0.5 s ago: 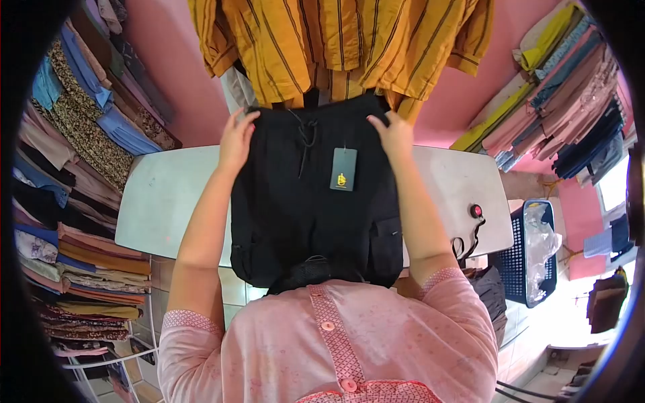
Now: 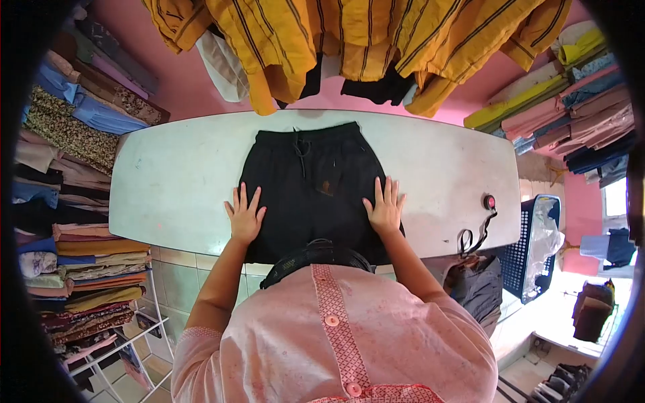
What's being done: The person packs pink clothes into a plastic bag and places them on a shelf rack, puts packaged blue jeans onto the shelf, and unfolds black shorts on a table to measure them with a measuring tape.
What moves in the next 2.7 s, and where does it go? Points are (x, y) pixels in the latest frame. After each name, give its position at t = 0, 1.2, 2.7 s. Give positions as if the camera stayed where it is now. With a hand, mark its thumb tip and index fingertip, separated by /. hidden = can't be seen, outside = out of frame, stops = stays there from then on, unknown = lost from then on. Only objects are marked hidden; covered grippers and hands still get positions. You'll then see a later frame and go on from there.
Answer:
measuring tape: (489, 203) (489, 202) (375, 180)
left hand: (264, 209)/(258, 189) (258, 204)/(251, 185) (237, 191)/(238, 190)
right hand: (367, 199)/(380, 179) (479, 200)/(495, 200) (373, 184)/(378, 173)

